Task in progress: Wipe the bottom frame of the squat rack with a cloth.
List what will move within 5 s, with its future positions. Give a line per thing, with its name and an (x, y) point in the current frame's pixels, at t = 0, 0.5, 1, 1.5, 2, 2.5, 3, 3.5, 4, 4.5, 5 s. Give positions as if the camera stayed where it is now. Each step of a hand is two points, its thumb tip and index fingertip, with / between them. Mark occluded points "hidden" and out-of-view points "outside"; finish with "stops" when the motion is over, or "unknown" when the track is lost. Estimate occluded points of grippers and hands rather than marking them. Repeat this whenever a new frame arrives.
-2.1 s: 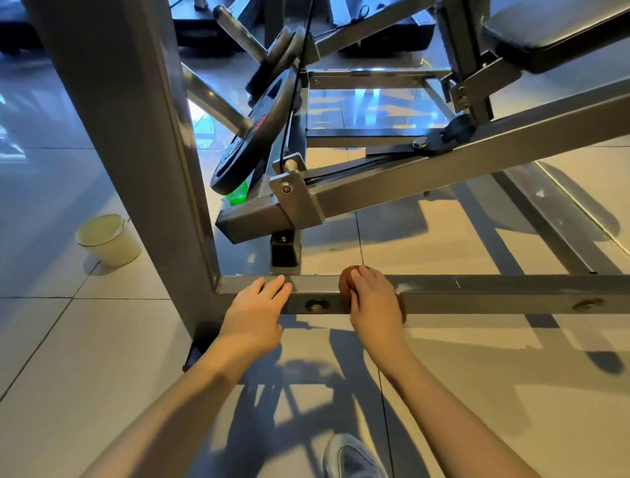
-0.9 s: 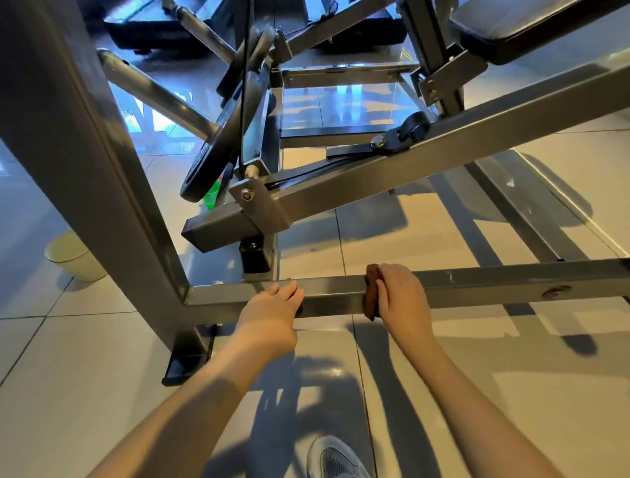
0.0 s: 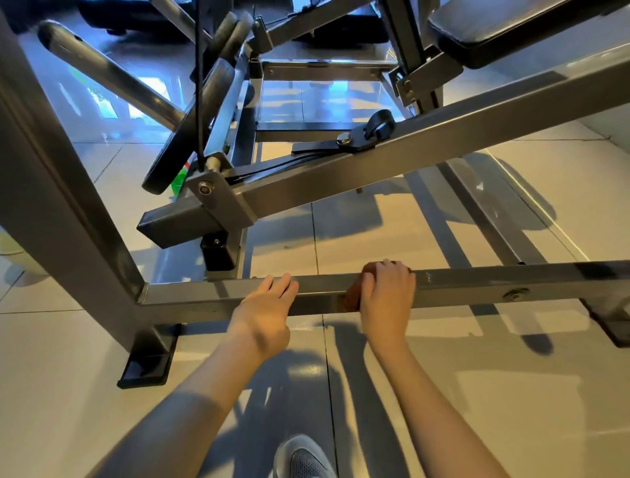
reddish-brown cloth: (360, 289) (346, 300) (377, 297) (390, 297) (422, 288) (424, 284) (402, 295) (431, 288) (475, 287) (525, 291) (584, 279)
left hand: (278, 316)/(296, 271) (290, 318)/(303, 273) (313, 313)/(320, 271) (316, 311)/(321, 267) (330, 313)/(342, 268) (356, 315)/(368, 270) (372, 311)/(373, 268) (397, 310)/(400, 268) (438, 303)/(441, 261) (475, 300)/(475, 260) (511, 300)/(512, 261)
right hand: (367, 270)/(367, 276) (352, 284)/(350, 278) (377, 279)/(371, 271) (387, 279)/(379, 273) (432, 264)/(424, 260) (427, 268)/(430, 264) (403, 278)/(397, 269) (441, 272)/(434, 268) (479, 285)/(473, 268) (541, 274)/(522, 269) (595, 269)/(585, 257)

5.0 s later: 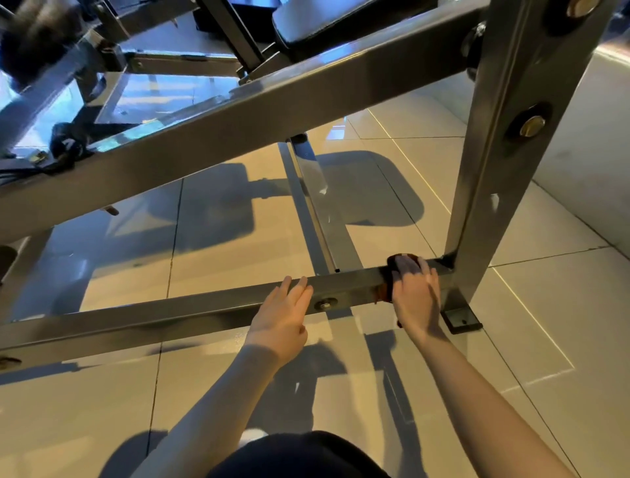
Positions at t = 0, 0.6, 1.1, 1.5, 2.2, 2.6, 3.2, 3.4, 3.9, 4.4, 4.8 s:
reddish-brown cloth: (391, 282) (388, 279) (359, 292) (340, 292) (309, 307) (288, 215) (291, 118) (284, 126) (175, 150) (126, 176) (121, 174)
left hand: (306, 314)/(312, 273) (311, 313)/(315, 271) (300, 313)/(311, 273) (280, 310)/(294, 272) (254, 289)/(264, 254) (201, 178)/(201, 115) (196, 180)/(194, 123) (194, 183)/(192, 126) (118, 199)/(116, 143) (64, 161)/(70, 103) (62, 157)/(67, 103)
right hand: (395, 272)/(395, 259) (383, 275)/(384, 259) (361, 279)/(363, 261) (343, 282)/(345, 267) (313, 269)/(301, 260) (304, 166)/(289, 141) (291, 65)/(290, 73) (232, 86)/(244, 102) (158, 121)/(176, 124) (100, 146)/(120, 144) (100, 151)/(119, 147)

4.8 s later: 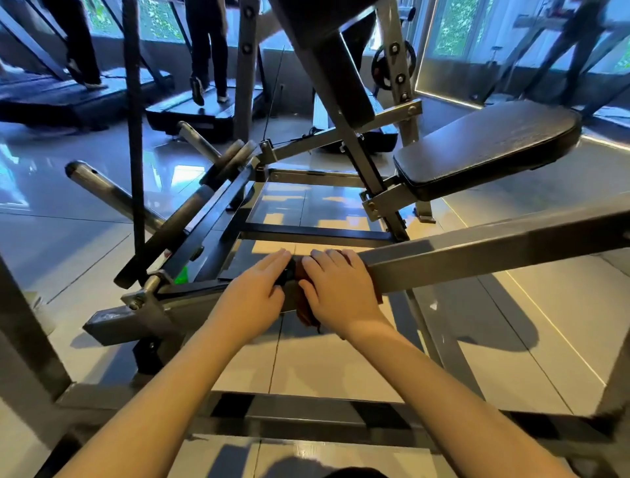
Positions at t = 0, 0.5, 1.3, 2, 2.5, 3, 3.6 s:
reddish-brown cloth: (307, 294) (371, 282) (417, 264) (429, 278) (501, 251) (546, 244) (531, 241)
left hand: (280, 282)/(291, 245) (310, 284)/(308, 246) (364, 285)/(368, 247) (413, 276)/(417, 239) (427, 271)/(424, 232) (441, 270)/(439, 229) (439, 270)/(438, 228)
right hand: (302, 278)/(306, 271) (378, 249)/(376, 252) (435, 230)/(436, 236) (436, 242)/(438, 238) (519, 209)/(513, 218) (517, 216)/(519, 217) (512, 214)/(514, 217)

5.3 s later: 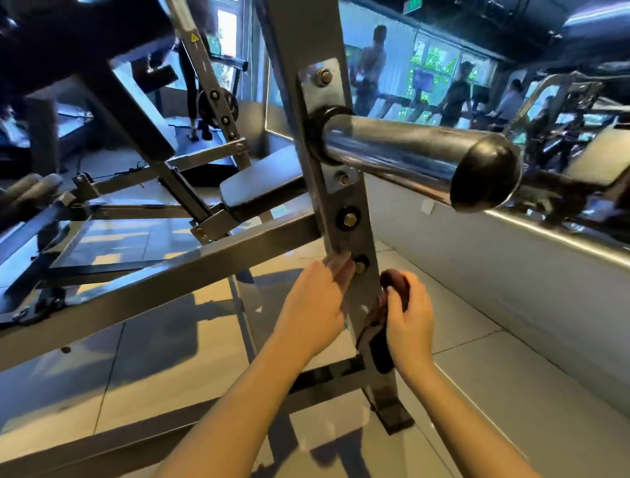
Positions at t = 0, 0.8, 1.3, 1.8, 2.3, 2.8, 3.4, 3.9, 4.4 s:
reddish-brown cloth: (382, 315) (362, 279) (368, 298) (370, 314) (367, 305) (368, 307) (374, 327) stops
left hand: (349, 292)/(354, 254) (348, 294)/(363, 258) (330, 287)/(352, 259) (332, 287)/(351, 258) (347, 288)/(364, 264) (353, 284)/(362, 265) (345, 284)/(361, 265) (345, 287)/(359, 268) (366, 287)/(364, 269)
right hand: (390, 289)/(390, 273) (361, 280)/(377, 264) (372, 296)/(390, 284) (374, 312)/(401, 308) (366, 303)/(386, 296) (360, 308)/(384, 296) (379, 326)/(398, 320) (377, 320)/(394, 304) (378, 325)/(393, 310)

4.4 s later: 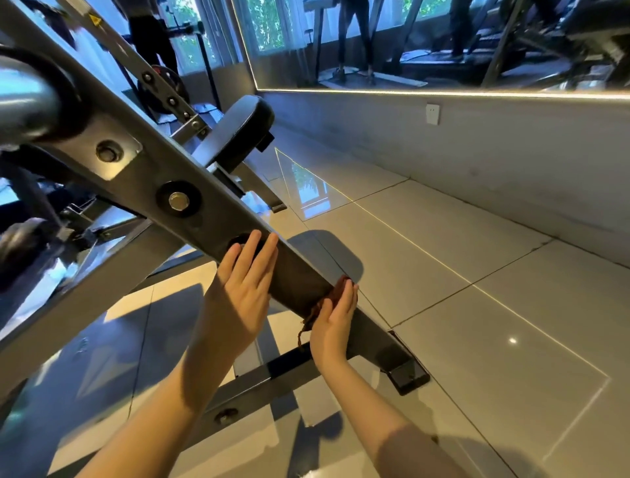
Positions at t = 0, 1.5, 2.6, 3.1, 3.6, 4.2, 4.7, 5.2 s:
reddish-brown cloth: (327, 301) (294, 275) (289, 264) (275, 252) (274, 247) (240, 221) (238, 220) (233, 219)
left hand: (265, 271)/(269, 247) (262, 272)/(255, 239) (230, 288)/(226, 238) (236, 299)/(230, 242) (236, 280)/(224, 238) (218, 266)/(195, 227) (191, 262)/(170, 238) (184, 248)/(160, 225)
right hand: (327, 300)/(347, 276) (291, 264)/(288, 236) (282, 264)/(276, 223) (271, 252)/(264, 209) (271, 245)/(257, 209) (238, 221)/(226, 177) (229, 224)/(230, 185) (225, 222)/(227, 181)

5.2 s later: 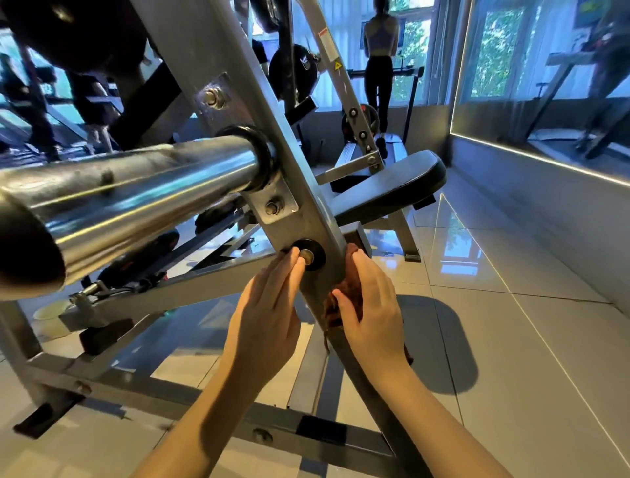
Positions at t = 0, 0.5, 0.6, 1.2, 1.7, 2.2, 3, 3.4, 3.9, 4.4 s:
reddish-brown cloth: (345, 286) (331, 253) (328, 243) (322, 234) (318, 228) (311, 222) (304, 212) (310, 219) (208, 179) (162, 192)
left hand: (295, 292)/(288, 262) (305, 303)/(294, 257) (302, 296)/(293, 256) (326, 290)/(303, 248) (322, 264)/(303, 230) (326, 245)/(305, 218) (349, 252)/(331, 218) (275, 239)/(220, 187) (96, 211)/(25, 152) (74, 229)/outside
right hand: (337, 285)/(357, 250) (319, 252)/(334, 209) (317, 244)/(330, 201) (324, 238)/(320, 195) (322, 229)/(314, 191) (316, 221)/(304, 184) (303, 208)/(290, 164) (318, 206)/(298, 180) (200, 109)/(182, 129) (113, 106)/(110, 109)

